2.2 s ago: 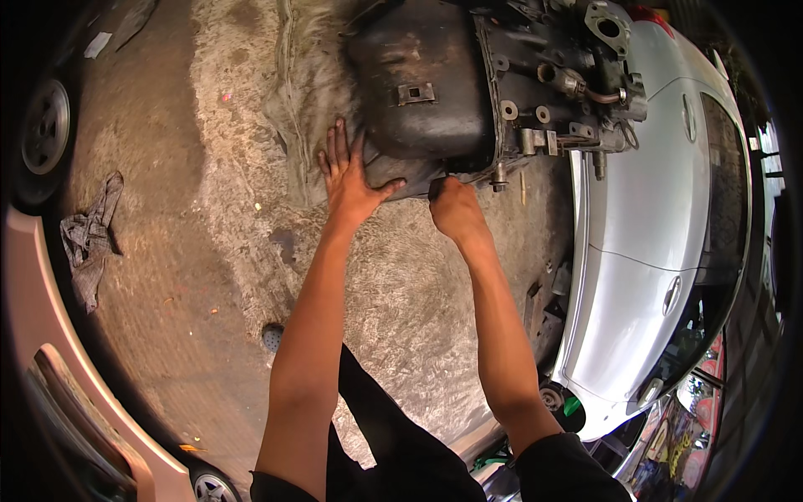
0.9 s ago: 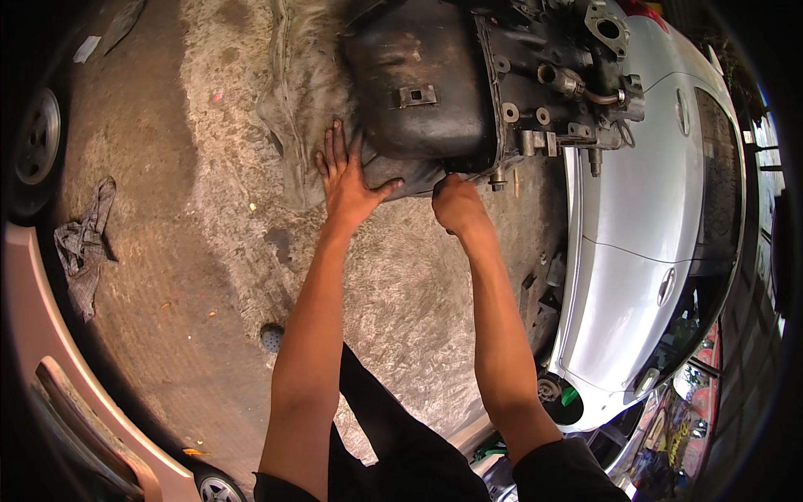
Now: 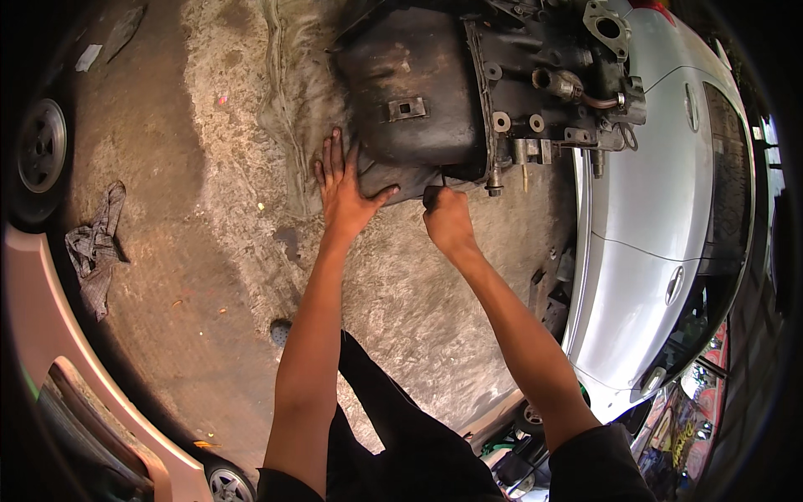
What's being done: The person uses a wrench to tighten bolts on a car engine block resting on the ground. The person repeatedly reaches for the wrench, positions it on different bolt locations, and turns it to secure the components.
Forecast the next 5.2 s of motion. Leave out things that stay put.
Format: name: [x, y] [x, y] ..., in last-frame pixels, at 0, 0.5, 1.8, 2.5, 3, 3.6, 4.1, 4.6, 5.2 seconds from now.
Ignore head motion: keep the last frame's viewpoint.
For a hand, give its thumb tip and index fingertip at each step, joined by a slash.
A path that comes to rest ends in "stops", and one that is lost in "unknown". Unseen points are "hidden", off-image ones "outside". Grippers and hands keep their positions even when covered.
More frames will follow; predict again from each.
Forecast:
small metal wrench: [443, 183] [429, 183] [454, 420] [588, 305] [627, 193] [629, 130] [625, 95] [600, 63] [576, 49]
left hand: [398, 193]/[355, 137] [395, 190]/[357, 134] [464, 405]/[458, 399] [598, 289]/[590, 288] [635, 190]/[624, 190] [635, 130]/[624, 126] [629, 98]/[622, 95] [604, 65]/[598, 65] [580, 52]/[575, 50]
right hand: [432, 211]/[430, 205] [426, 211]/[421, 206] [472, 422]/[476, 409] [613, 273]/[611, 269] [627, 220]/[623, 217] [632, 159]/[629, 156] [627, 112]/[624, 110] [589, 75]/[586, 73] [553, 61]/[551, 56]

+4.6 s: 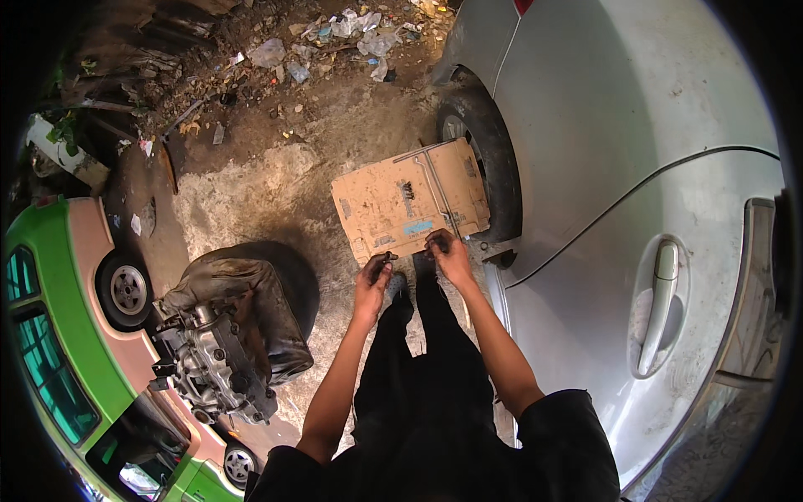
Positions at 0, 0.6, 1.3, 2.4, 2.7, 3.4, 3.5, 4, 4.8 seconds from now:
small metal wrench: [383, 262] [377, 229] [382, 244] [334, 346] [305, 421] [248, 446] [236, 445] [212, 425] [194, 402]
small dark bolt: hidden [413, 204] [423, 211] [343, 333] [306, 412] [247, 443] [237, 442] [212, 423] [196, 401]
left hand: [390, 263]/[393, 259] [385, 229]/[386, 224] [388, 245]/[391, 240] [343, 345]/[341, 336] [308, 419]/[313, 413] [249, 444]/[251, 440] [239, 444]/[240, 440] [215, 426]/[215, 421] [197, 405]/[199, 402]
right hand: [433, 244]/[431, 240] [417, 210]/[416, 202] [428, 219]/[422, 209] [348, 326]/[350, 318] [310, 412]/[307, 404] [248, 445]/[247, 440] [239, 444]/[238, 440] [216, 426]/[215, 423] [217, 394]/[213, 384]

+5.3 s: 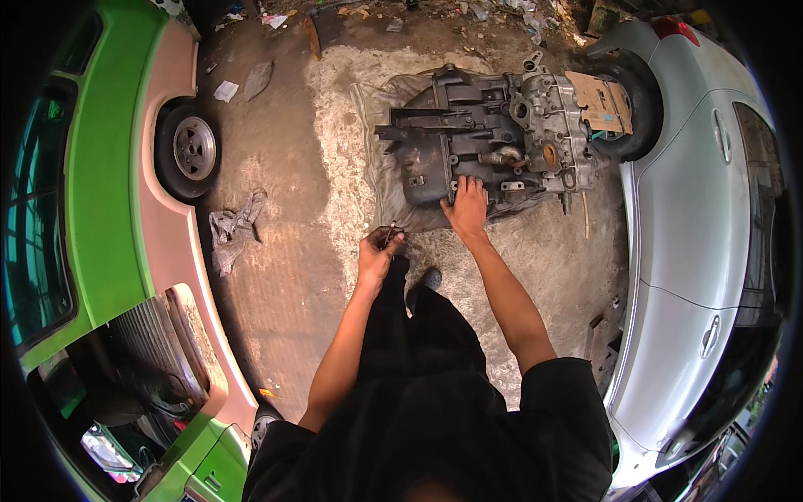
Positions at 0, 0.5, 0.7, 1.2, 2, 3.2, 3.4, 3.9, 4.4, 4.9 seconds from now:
small metal wrench: [389, 235] [385, 202] [383, 191] [413, 190] [426, 192] stops
small dark bolt: [400, 230] [397, 200] [395, 191] [426, 192] [441, 197] stops
left hand: [403, 234]/[402, 233] [399, 204]/[398, 206] [398, 195]/[397, 196] [425, 195]/[426, 194] [443, 199]/[442, 198] [441, 202]/[436, 198] stops
right hand: [445, 203]/[462, 177] [446, 198]/[465, 180] [447, 202]/[466, 182] [465, 209]/[479, 187] [478, 203]/[485, 185] [473, 203]/[481, 184] stops

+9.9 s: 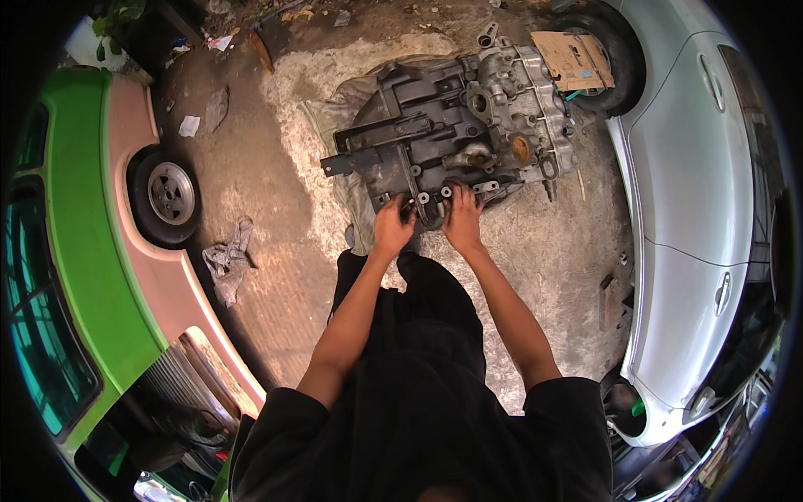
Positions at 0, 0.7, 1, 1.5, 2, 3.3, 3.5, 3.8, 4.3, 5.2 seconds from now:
small metal wrench: [404, 212] [397, 215] [399, 232] [401, 225] [402, 225] [394, 207] [395, 200] [398, 192] [396, 191] [394, 181]
left hand: [414, 210]/[406, 197] [402, 207]/[405, 201] [405, 214]/[404, 205] [404, 215]/[407, 211] [408, 216]/[410, 207] [397, 207]/[397, 203] [398, 201]/[400, 197] [403, 196]/[395, 195] [403, 194]/[392, 193] [401, 185]/[400, 190]

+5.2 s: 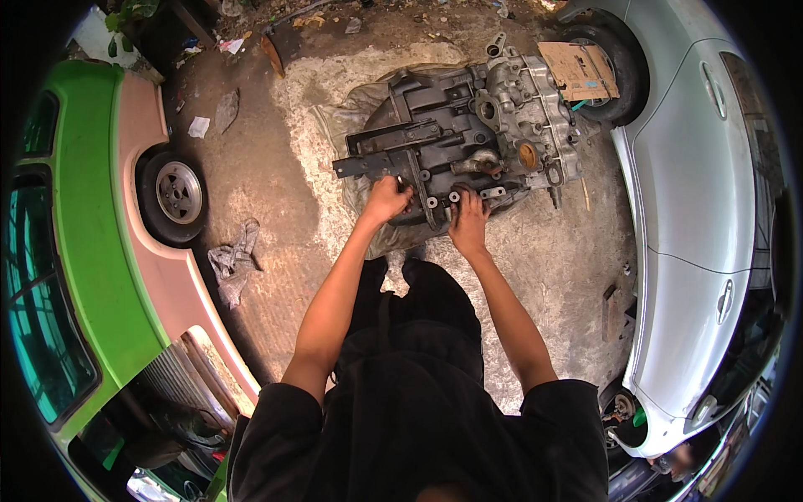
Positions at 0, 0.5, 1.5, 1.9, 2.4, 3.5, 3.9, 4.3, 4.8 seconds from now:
small metal wrench: [403, 186] [404, 186] [427, 231] [411, 217] [397, 207] [414, 225] [426, 228] [416, 220] [395, 201]
left hand: [410, 190]/[409, 195] [410, 185]/[412, 195] [429, 233]/[415, 219] [410, 227]/[405, 224] [403, 206]/[397, 205] [415, 226]/[410, 216] [432, 234]/[428, 230] [415, 239]/[407, 230] [405, 201]/[399, 205]

